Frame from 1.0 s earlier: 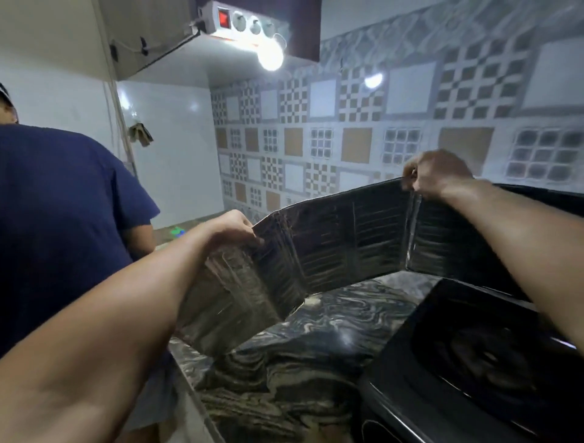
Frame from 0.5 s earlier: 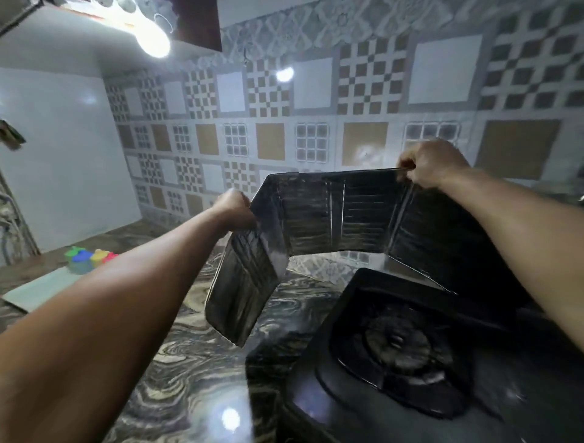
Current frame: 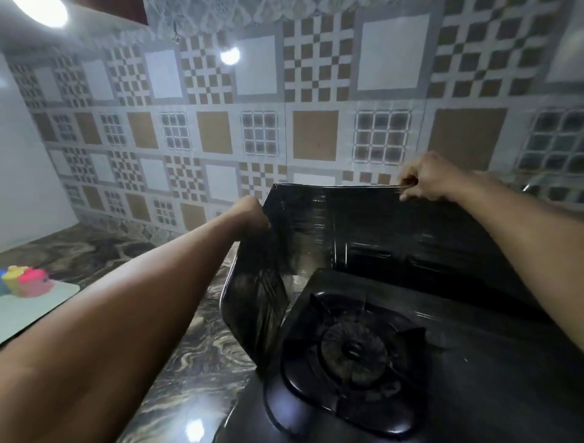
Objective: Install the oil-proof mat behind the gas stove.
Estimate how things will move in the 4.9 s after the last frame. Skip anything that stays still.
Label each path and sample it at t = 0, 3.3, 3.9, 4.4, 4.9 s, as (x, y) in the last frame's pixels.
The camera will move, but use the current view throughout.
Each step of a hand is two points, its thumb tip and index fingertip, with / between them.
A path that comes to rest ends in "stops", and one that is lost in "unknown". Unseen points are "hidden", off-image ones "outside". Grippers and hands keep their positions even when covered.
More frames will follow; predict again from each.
folding foil splash guard: (365, 233) (361, 239) (376, 236) (401, 239) (397, 237)
left hand: (265, 228)/(259, 226) (309, 221)/(314, 228) (315, 224)/(314, 228) (323, 224)/(323, 226) (324, 216)/(323, 225)
right hand: (401, 202)/(401, 192) (366, 213)/(350, 205) (378, 213)/(384, 203) (435, 215)/(440, 214) (425, 225)/(435, 223)

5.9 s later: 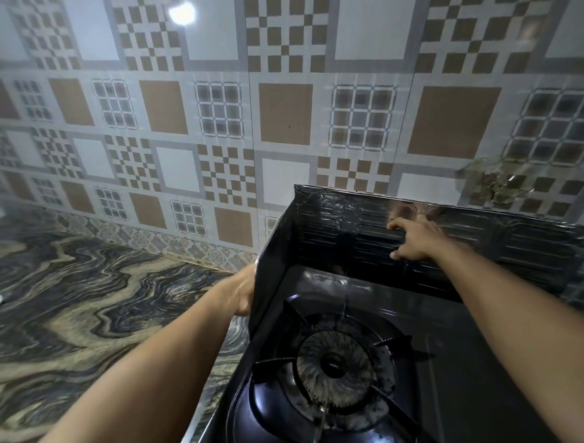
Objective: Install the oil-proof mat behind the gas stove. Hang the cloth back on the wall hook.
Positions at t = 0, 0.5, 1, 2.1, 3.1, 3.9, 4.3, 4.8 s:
folding foil splash guard: (374, 233) (371, 239) (379, 247) (347, 319) stops
left hand: (280, 269)/(289, 284) (275, 281)/(277, 292) (227, 260)/(251, 290) outside outside outside outside outside
right hand: (389, 257)/(387, 228) (389, 258)/(387, 226) (396, 253)/(398, 216) outside outside outside outside outside

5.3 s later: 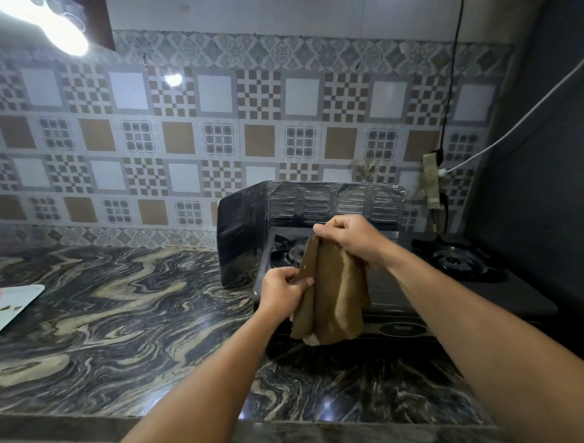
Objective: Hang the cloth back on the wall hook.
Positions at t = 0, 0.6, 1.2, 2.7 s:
brown cloth: (330, 292) (349, 245) (387, 215) (370, 197)
left hand: (311, 278)/(312, 280) (327, 228)/(327, 220) (365, 190)/(362, 186) (352, 189)/(358, 186)
right hand: (313, 230)/(322, 239) (385, 213)/(372, 209) (402, 188)/(401, 190) (377, 185)/(367, 178)

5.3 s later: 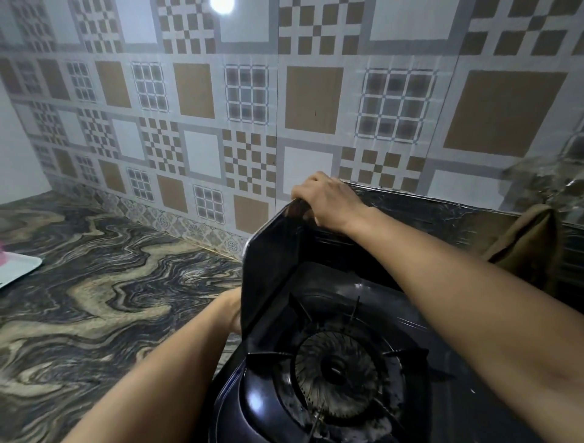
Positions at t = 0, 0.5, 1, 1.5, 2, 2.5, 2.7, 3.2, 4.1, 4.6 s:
folding foil splash guard: (370, 242) (376, 242) (376, 244) (378, 235) (385, 237) (393, 236) (393, 237) (399, 237) stops
right hand: (310, 201)/(299, 199) (320, 191)/(304, 181) (355, 206)/(347, 179) (418, 194)/(406, 193) (437, 205)/(430, 200) (456, 200)/(447, 199) (481, 205)/(461, 204) (477, 212)/(473, 207) (464, 210)/(465, 204) (476, 206)/(475, 192)

